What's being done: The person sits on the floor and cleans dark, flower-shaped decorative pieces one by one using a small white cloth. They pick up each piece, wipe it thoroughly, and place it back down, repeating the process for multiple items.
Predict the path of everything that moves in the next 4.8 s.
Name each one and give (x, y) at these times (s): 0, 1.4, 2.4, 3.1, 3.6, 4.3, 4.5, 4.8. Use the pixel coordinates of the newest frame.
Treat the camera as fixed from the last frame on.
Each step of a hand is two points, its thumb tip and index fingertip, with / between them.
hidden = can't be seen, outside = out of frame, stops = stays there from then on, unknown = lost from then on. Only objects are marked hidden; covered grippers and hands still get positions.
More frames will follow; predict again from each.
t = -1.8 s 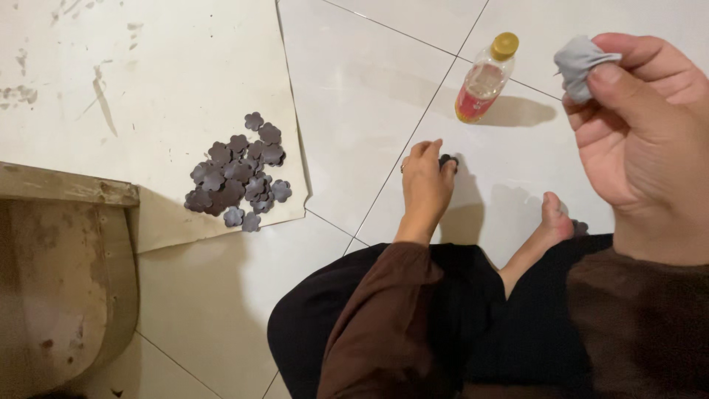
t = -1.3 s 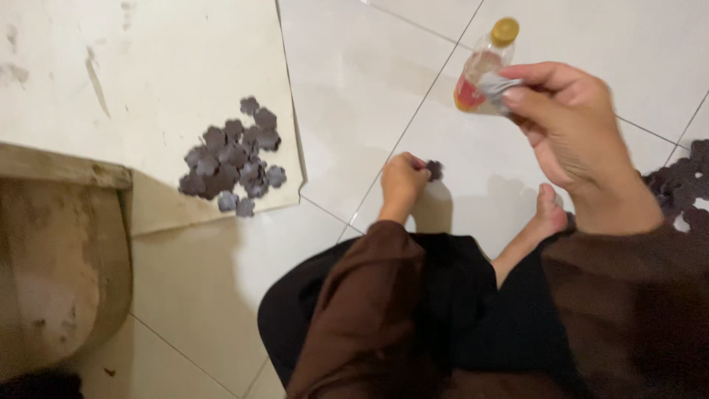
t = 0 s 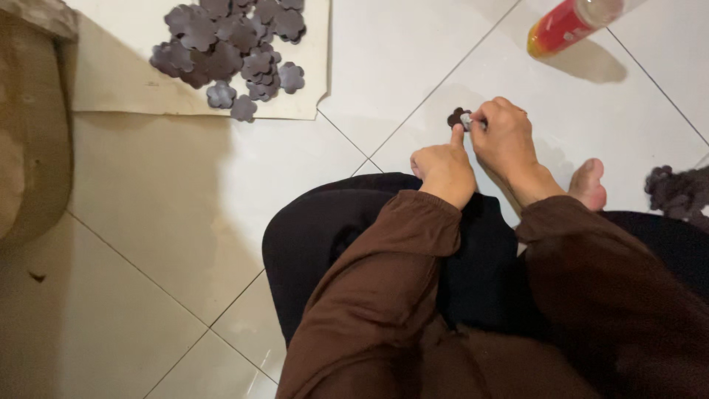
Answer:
small white cloth: (468, 120) (466, 123) (470, 100) (488, 120) hidden hidden hidden hidden
dark flower-shaped piece: (458, 119) (457, 121) (457, 125) (435, 127) (416, 127) hidden hidden hidden
left hand: (459, 181)/(454, 123) (458, 185)/(453, 124) (455, 178)/(451, 128) (423, 180)/(427, 117) (410, 161)/(404, 119) (411, 153)/(408, 131) (407, 152)/(405, 131) (405, 151)/(403, 129)
right hand: (474, 120)/(477, 120) (472, 124)/(474, 122) (475, 100)/(476, 99) (493, 119)/(493, 115) (415, 132)/(424, 121) (703, 200)/(700, 182) (670, 197)/(691, 179) (665, 204)/(686, 201)

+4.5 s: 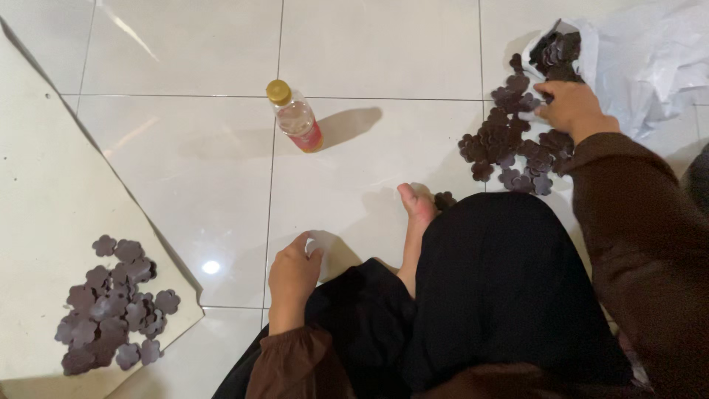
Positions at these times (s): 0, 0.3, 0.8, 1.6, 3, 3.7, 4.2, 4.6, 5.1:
small white cloth: hidden hidden hidden (532, 59) (342, 199) (348, 199) (343, 199) (343, 200) (360, 195)
left hand: (319, 249)/(309, 233) (318, 249)/(306, 234) (322, 241)/(314, 233) (330, 234)/(321, 226) (375, 239)/(359, 203) (381, 236)/(355, 201) (380, 243)/(359, 204) (383, 246)/(357, 205) (385, 244)/(349, 203)
right hand: (532, 113)/(532, 90) (535, 119)/(546, 105) (512, 73)/(519, 62) (505, 65)/(517, 63) (348, 202)/(350, 197) (355, 203)/(354, 199) (348, 200)/(346, 198) (351, 202)/(350, 199) (363, 199)/(365, 194)

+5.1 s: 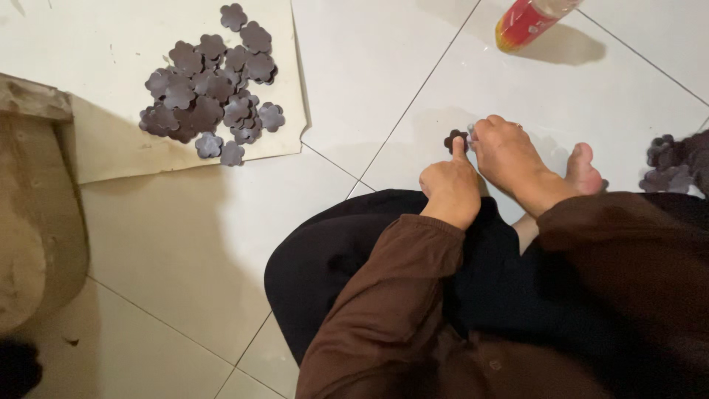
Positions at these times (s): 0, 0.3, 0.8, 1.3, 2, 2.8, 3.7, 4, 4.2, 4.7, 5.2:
small white cloth: (472, 133) (462, 131) (454, 124) (471, 128) (477, 127) (491, 111) (459, 130) (462, 128) (462, 134) (464, 128) (467, 137)
left hand: (461, 195)/(451, 135) (463, 198)/(452, 137) (461, 203)/(454, 140) (459, 189)/(454, 136) (445, 173)/(457, 130) (446, 141)/(447, 129) (444, 176)/(444, 135) (445, 174)/(446, 135) stops
right hand: (472, 139)/(476, 136) (474, 139)/(471, 137) (467, 130)/(460, 127) (469, 135)/(477, 133) (474, 131)/(483, 133) (488, 114)/(496, 112) (461, 137)/(467, 136) (462, 141)/(469, 142) (464, 139)/(470, 143) (469, 135)/(472, 134) (471, 136)/(474, 137)

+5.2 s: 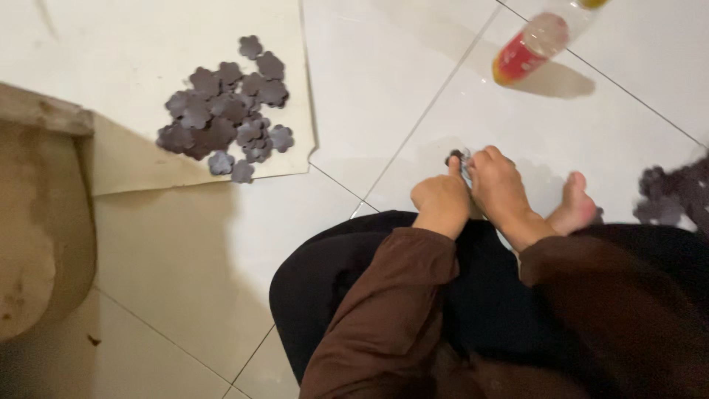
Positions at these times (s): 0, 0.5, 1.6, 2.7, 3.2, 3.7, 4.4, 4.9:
small white cloth: (466, 162) (474, 140) (460, 135) (507, 104) (509, 93) (474, 117) (505, 109) (491, 95)
dark flower-shaped piece: (455, 160) (456, 161) (457, 164) (450, 166) (460, 131) (470, 126) (495, 114) hidden
left hand: (449, 196)/(447, 157) (448, 191)/(451, 153) (453, 190)/(449, 156) (443, 159)/(447, 149) (459, 135)/(450, 130) (476, 128)/(490, 98) (494, 120)/(505, 82) (442, 108)/(496, 63)
right hand: (471, 162)/(473, 162) (478, 148)/(480, 148) (469, 149)/(466, 145) (516, 102)/(505, 96) (515, 86)/(507, 79) (493, 111)/(475, 86) (508, 113)/(501, 82) (506, 161)/(501, 63)

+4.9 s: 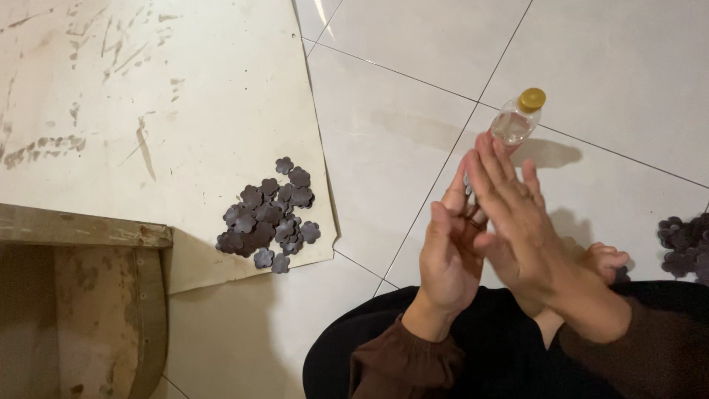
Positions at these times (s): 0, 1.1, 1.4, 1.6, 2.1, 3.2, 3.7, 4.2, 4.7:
small white cloth: (468, 184) (436, 223) (444, 221) (459, 199) (534, 94) (483, 200) (459, 194) (479, 190) (482, 177)
dark flower-shaped piece: hidden (454, 179) (453, 173) (437, 186) (457, 198) hidden (455, 232) stops
left hand: (428, 199)/(471, 155) (382, 197)/(450, 149) (404, 189)/(452, 155) (427, 184)/(437, 163) (452, 193)/(464, 182) (479, 195)/(483, 179) (460, 189)/(457, 187) (472, 192)/(472, 187) (479, 192)/(478, 199)
right hand: (487, 238)/(472, 157) (461, 243)/(437, 195) (457, 229)/(435, 209) (485, 203)/(463, 184) (553, 104)/(538, 91) (488, 194)/(483, 175) (474, 200)/(460, 188) (485, 192)/(484, 183) (483, 176)/(490, 170)

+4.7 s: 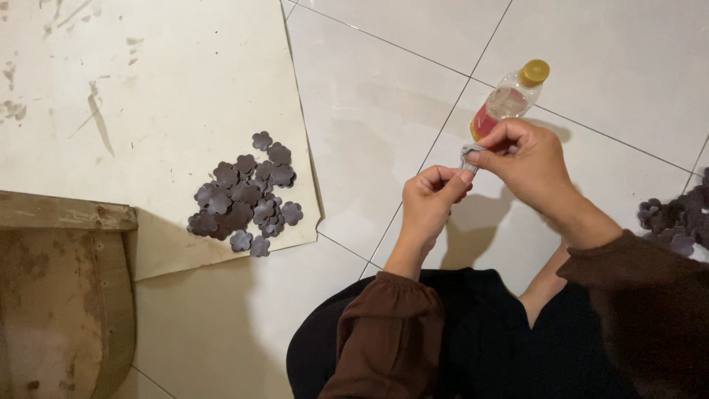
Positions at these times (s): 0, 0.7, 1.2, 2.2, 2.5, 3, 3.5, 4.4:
small white cloth: (471, 157) (459, 164) (461, 161) (455, 168) (460, 158) (488, 130) (539, 65) (542, 67)
left hand: (466, 173)/(465, 179) (457, 166)/(460, 161) (457, 164)/(459, 175) (453, 164)/(459, 157) (452, 164)/(454, 150) (460, 165)/(441, 139) (439, 160)/(423, 142) (435, 160)/(421, 145)
right hand: (473, 156)/(480, 150) (475, 163)/(467, 150) (469, 161)/(468, 148) (462, 173)/(458, 164) (465, 167)/(463, 164) (493, 137)/(496, 125) (547, 72)/(546, 63) (498, 103)/(539, 64)

